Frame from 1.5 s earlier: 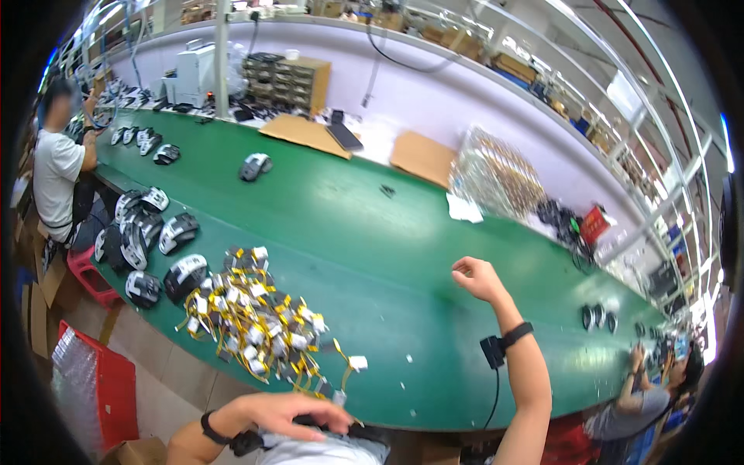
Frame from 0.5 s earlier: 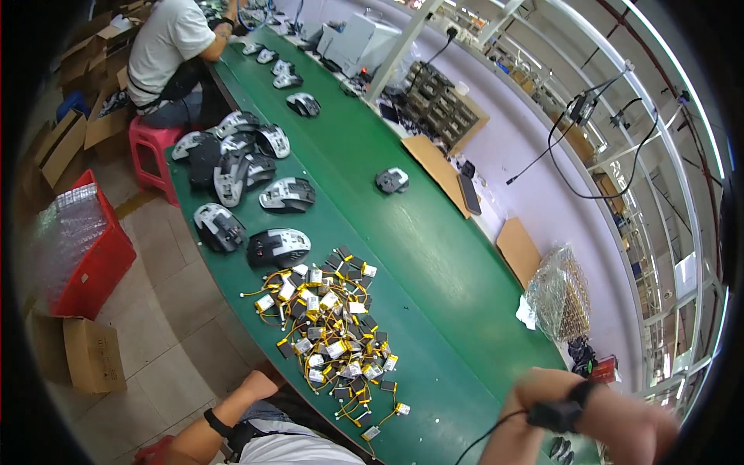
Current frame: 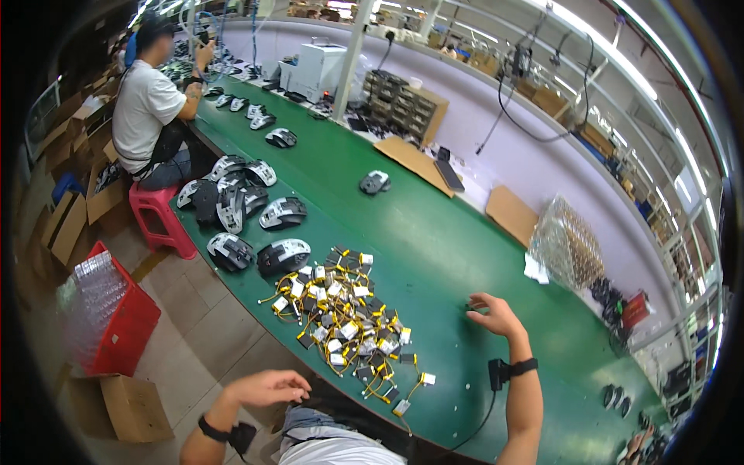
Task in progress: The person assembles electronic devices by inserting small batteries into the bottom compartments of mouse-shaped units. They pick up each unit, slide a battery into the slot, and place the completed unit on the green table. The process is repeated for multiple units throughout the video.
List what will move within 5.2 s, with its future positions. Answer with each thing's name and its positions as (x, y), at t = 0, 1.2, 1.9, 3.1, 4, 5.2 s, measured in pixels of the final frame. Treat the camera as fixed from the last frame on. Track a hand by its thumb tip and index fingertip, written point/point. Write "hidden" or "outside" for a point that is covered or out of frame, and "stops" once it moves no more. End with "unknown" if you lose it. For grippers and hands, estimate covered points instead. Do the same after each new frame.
black and white computer mouse: (374, 183) (373, 184) (451, 283) (428, 336) (421, 350) (416, 368)
small silver battery with wires: (427, 379) (427, 379) (425, 378) hidden hidden (480, 379)
left hand: (299, 392)/(308, 389) (392, 193)/(380, 169) (472, 278)/(467, 277) (451, 339)/(449, 320) (461, 354)/(460, 319) (444, 380)/(464, 340)
right hand: (471, 312)/(473, 295) (512, 349)/(507, 346) (418, 395)/(414, 387) (462, 360)/(463, 360) (464, 359)/(465, 363) (459, 374)/(464, 377)

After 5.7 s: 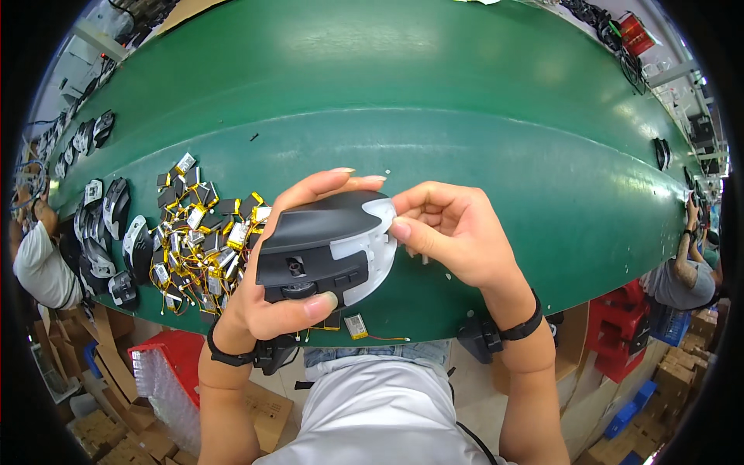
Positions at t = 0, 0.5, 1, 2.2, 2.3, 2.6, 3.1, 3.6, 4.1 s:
black and white computer mouse: (327, 249) (334, 263) (321, 248) (323, 215) (324, 218) (315, 216) (316, 212) (331, 220) (346, 227)
small silver battery with wires: hidden hidden hidden (426, 235) (428, 235) (366, 244) (363, 244) (365, 267) (369, 256)
left hand: (331, 302)/(340, 165) (338, 318)/(354, 183) (300, 300)/(346, 164) (292, 202)/(344, 168) (293, 202)/(347, 169) (280, 194)/(337, 164) (282, 185)/(337, 169) (318, 218)/(353, 181) (324, 211)/(365, 191)
right hand: (391, 227)/(389, 215) (388, 237)/(386, 227) (387, 246)/(379, 248) (425, 239)/(403, 194) (429, 244)/(410, 192) (378, 254)/(367, 227) (368, 261)/(356, 241) (365, 279)/(365, 266) (366, 267)/(380, 257)

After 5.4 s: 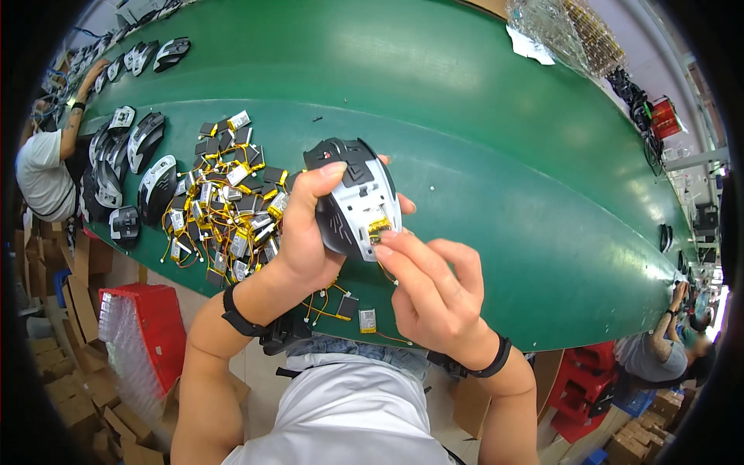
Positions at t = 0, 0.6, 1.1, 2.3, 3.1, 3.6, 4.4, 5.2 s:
black and white computer mouse: (353, 199) (355, 201) (350, 192) (442, 95) stops
black and white computer mouse: (157, 188) (157, 188) (157, 188) (153, 188) (376, 216) (369, 219) (431, 244) (496, 258)
small silver battery with wires: (379, 229) (376, 235) (365, 236) (442, 105) stops
left hand: (326, 162)/(388, 161) (319, 162)/(400, 160) (304, 134)/(400, 150) (171, 202)/(158, 174) (358, 244)/(371, 154) (351, 270)/(371, 103) (352, 309)/(380, 175) (341, 293)/(350, 158)
right hand: (405, 272)/(390, 247) (420, 282)/(402, 257) (404, 261)/(393, 253) (395, 257)/(395, 250) (439, 235)/(434, 225) (431, 245)/(424, 244) (404, 248)/(415, 250) (395, 232)/(382, 226)

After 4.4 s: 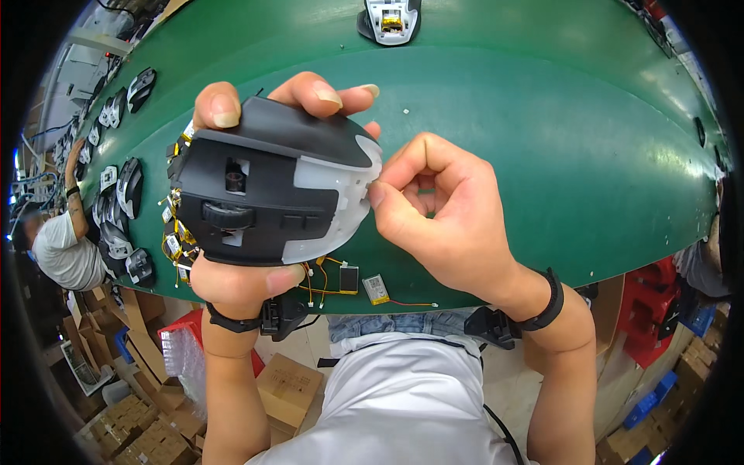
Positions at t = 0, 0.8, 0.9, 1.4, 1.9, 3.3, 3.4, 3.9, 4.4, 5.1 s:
black and white computer mouse: (277, 183) (267, 192) (231, 184) (235, 180) (286, 165) (283, 129) (297, 136) (319, 144) (332, 151) (330, 150)
small silver battery with wires: hidden hidden hidden hidden hidden (401, 211) (416, 205) (427, 150) (352, 203) (353, 210)
left hand: (301, 295)/(223, 121) (289, 276)/(219, 119) (259, 274)/(223, 107) (267, 277)/(256, 125) (259, 250)/(245, 83) (184, 168)/(266, 42) (188, 165)/(280, 49) (222, 148)/(306, 65) (247, 139)/(333, 79) (241, 138)/(329, 81)
right hand: (372, 195)/(390, 192) (355, 178)/(348, 177) (343, 179)/(341, 171) (339, 182)/(339, 183) (360, 188)/(358, 187) (388, 203)/(385, 188) (398, 208)/(395, 183) (429, 153)/(407, 123) (371, 201)/(359, 170) (369, 233)/(346, 201)

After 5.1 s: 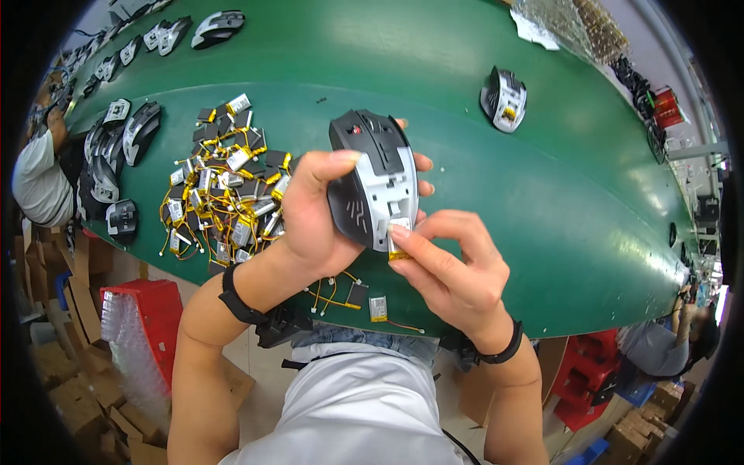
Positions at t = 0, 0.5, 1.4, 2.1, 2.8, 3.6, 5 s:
black and white computer mouse: (373, 180) (378, 182) (383, 191) (365, 166) (353, 160) (423, 66) (466, 84)
black and white computer mouse: (217, 29) (217, 29) (217, 29) (217, 29) (217, 29) (217, 29) (278, 41)
small silver battery with wires: (398, 239) (395, 240) (401, 229) (394, 197) (369, 199) (417, 74) (464, 91)
small silver battery with wires: (378, 308) (378, 308) (378, 308) (378, 308) (378, 308) (378, 308) (466, 193)
left hand: (337, 147)/(407, 128) (341, 159)/(406, 125) (357, 155)/(418, 148) (308, 129)/(384, 116) (292, 112)/(387, 96) (418, 34)/(399, 12) (296, 29)/(293, 23)
right hand: (399, 260)/(402, 232) (396, 258)/(405, 243) (403, 248)/(417, 246) (410, 256)/(384, 221) (431, 249)/(429, 221) (388, 247)/(388, 236) (469, 215)/(461, 205)

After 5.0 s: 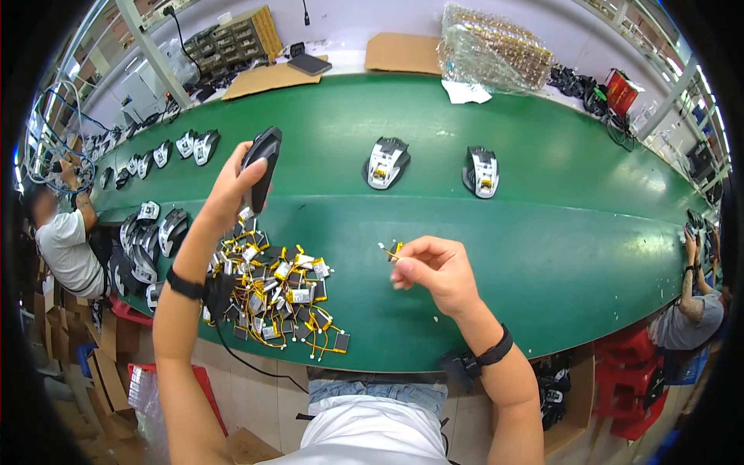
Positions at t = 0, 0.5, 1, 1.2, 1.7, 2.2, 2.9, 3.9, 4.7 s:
black and white computer mouse: (260, 169) (351, 221) (350, 232) (349, 234) (351, 240) (362, 253) (363, 252) (360, 256) (343, 245)
small silver battery with wires: (398, 250) (402, 270) hidden hidden hidden hidden hidden hidden (370, 308)
left hand: (267, 162)/(269, 151) (327, 213)/(346, 210) (345, 252)/(363, 210) (339, 239)/(363, 211) (330, 223)/(364, 216) (341, 230)/(373, 230) (343, 230)/(371, 227) (336, 234)/(367, 236) (330, 259)/(354, 214)
right hand: (401, 265)/(396, 259) (398, 258)/(395, 260) (382, 279)/(388, 274) (384, 279)/(388, 271) (392, 276)/(395, 270) (393, 277)/(386, 276) (387, 279)/(384, 276) (377, 295)/(373, 291) (370, 287)/(361, 284)

